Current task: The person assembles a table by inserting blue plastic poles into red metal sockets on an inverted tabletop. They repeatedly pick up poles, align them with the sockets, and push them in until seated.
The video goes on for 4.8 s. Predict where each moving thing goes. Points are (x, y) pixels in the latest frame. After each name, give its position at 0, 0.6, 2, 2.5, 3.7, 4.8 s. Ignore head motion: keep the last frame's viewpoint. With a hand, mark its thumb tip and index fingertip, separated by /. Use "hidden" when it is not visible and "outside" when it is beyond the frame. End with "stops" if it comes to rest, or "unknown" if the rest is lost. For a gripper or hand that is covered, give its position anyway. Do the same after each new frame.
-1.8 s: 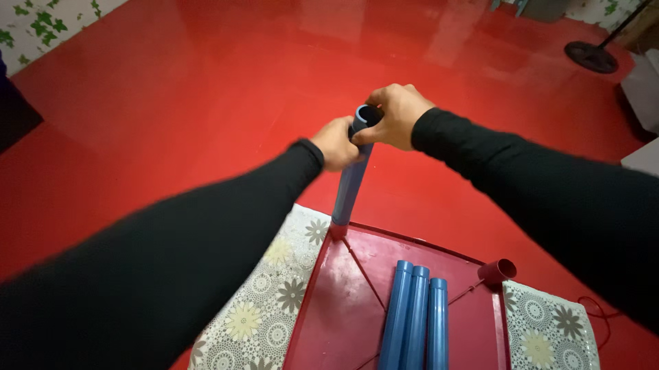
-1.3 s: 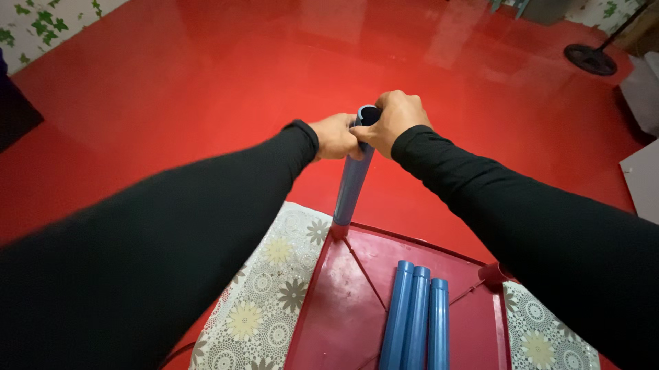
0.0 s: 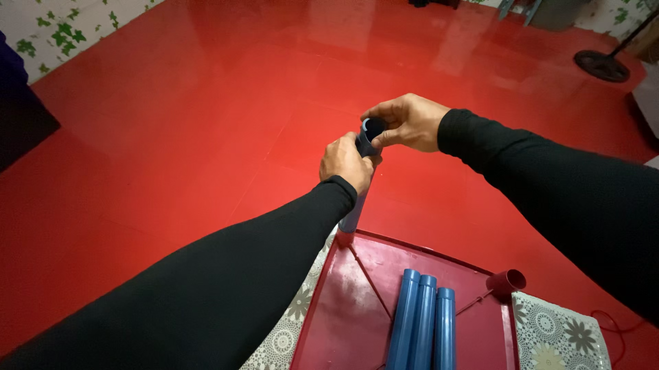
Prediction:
left hand: (379, 157)/(362, 149) (376, 161)/(372, 150) (379, 160)/(364, 149) (374, 160)/(377, 144) (378, 157)/(364, 148) (385, 161)/(370, 125)
right hand: (375, 143)/(365, 117) (365, 142)/(386, 120) (371, 151)/(370, 122) (363, 137)/(389, 136) (372, 149)/(367, 119) (371, 150)/(372, 113)

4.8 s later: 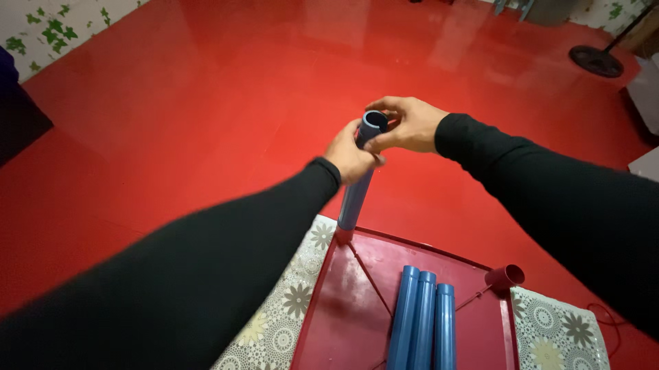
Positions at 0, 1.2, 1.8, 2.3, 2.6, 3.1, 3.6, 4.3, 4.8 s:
left hand: (384, 159)/(368, 123) (378, 154)/(375, 137) (382, 169)/(331, 132) (390, 157)/(366, 146) (385, 157)/(363, 146) (373, 164)/(371, 146) (387, 165)/(344, 139) (377, 159)/(361, 145) (363, 155)/(373, 139)
right hand: (371, 149)/(371, 112) (362, 134)/(392, 131) (378, 158)/(363, 106) (379, 156)/(359, 124) (374, 152)/(361, 121) (362, 140)/(389, 130) (379, 151)/(354, 110) (375, 152)/(362, 125) (363, 130)/(387, 127)

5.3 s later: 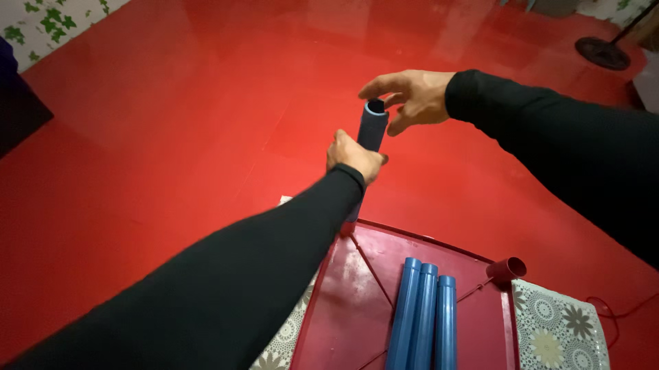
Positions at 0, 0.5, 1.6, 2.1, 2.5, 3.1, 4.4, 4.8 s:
blue plastic pole: (404, 314) (404, 314) (404, 314) (404, 314) (404, 314) (404, 314) (397, 337) (397, 337)
left hand: (386, 158)/(344, 139) (386, 144)/(361, 132) (377, 164)/(347, 111) (370, 259)/(339, 188) (376, 322)/(358, 248) outside/(418, 291) (415, 357)/(393, 332) (407, 350)/(390, 340)
right hand: (391, 133)/(362, 95) (382, 138)/(362, 111) (370, 140)/(401, 114) (365, 234)/(407, 172) (377, 314)/(411, 253) (445, 362)/(480, 303) (403, 326)/(420, 322) (399, 328)/(418, 325)

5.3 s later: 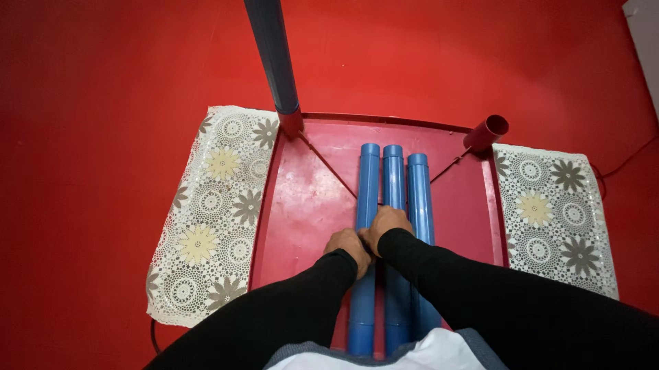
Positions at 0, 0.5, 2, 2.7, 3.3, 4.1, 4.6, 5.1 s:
blue plastic pole: (364, 245) (363, 238) outside outside outside outside outside (641, 64)
left hand: (371, 257)/(357, 247) (373, 242)/(356, 237) (612, 41)/outside outside outside outside outside (632, 81)/(612, 43)
right hand: (359, 231)/(379, 223) (359, 219)/(384, 215) outside unknown

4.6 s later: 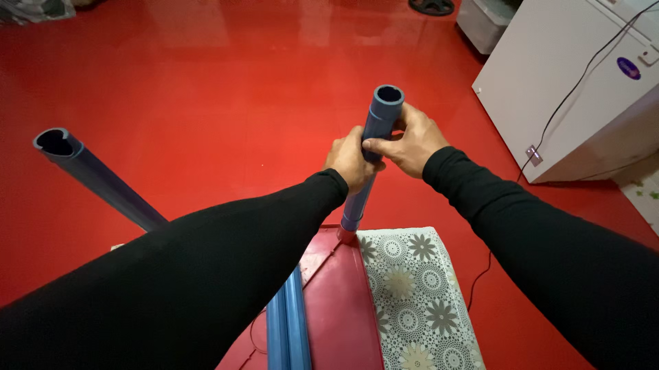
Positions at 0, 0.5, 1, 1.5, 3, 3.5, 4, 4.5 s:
left hand: (381, 165)/(369, 143) (375, 176)/(362, 156) (381, 169)/(362, 149) (394, 148)/(373, 134) (397, 145)/(376, 141) (393, 145)/(375, 135) (388, 148)/(388, 134) (395, 140)/(375, 135)
right hand: (366, 146)/(378, 123) (363, 163)/(373, 138) (370, 145)/(375, 115) (385, 136)/(380, 108) (391, 141)/(377, 107) (390, 135)/(380, 102) (376, 128)/(402, 117) (380, 137)/(399, 106)

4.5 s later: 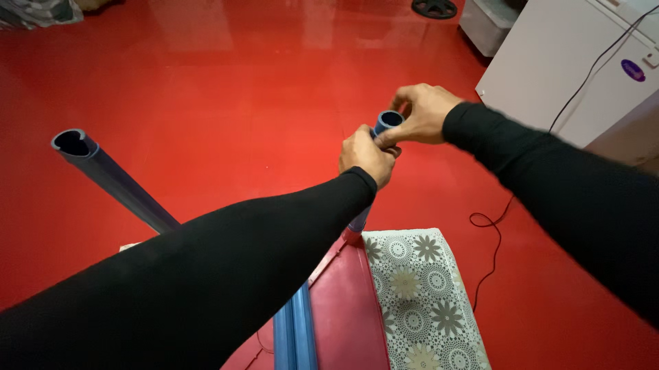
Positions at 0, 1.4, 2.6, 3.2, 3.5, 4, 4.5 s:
left hand: (396, 149)/(375, 144) (387, 157)/(388, 145) (394, 149)/(387, 141) (398, 157)/(378, 144) (404, 155)/(383, 142) (401, 156)/(379, 144) (388, 162)/(383, 142)
right hand: (380, 147)/(399, 115) (379, 134)/(403, 131) (386, 146)/(392, 120) (375, 140)/(412, 131) (401, 154)/(377, 120) (401, 151)/(380, 124) (378, 134)/(401, 131)

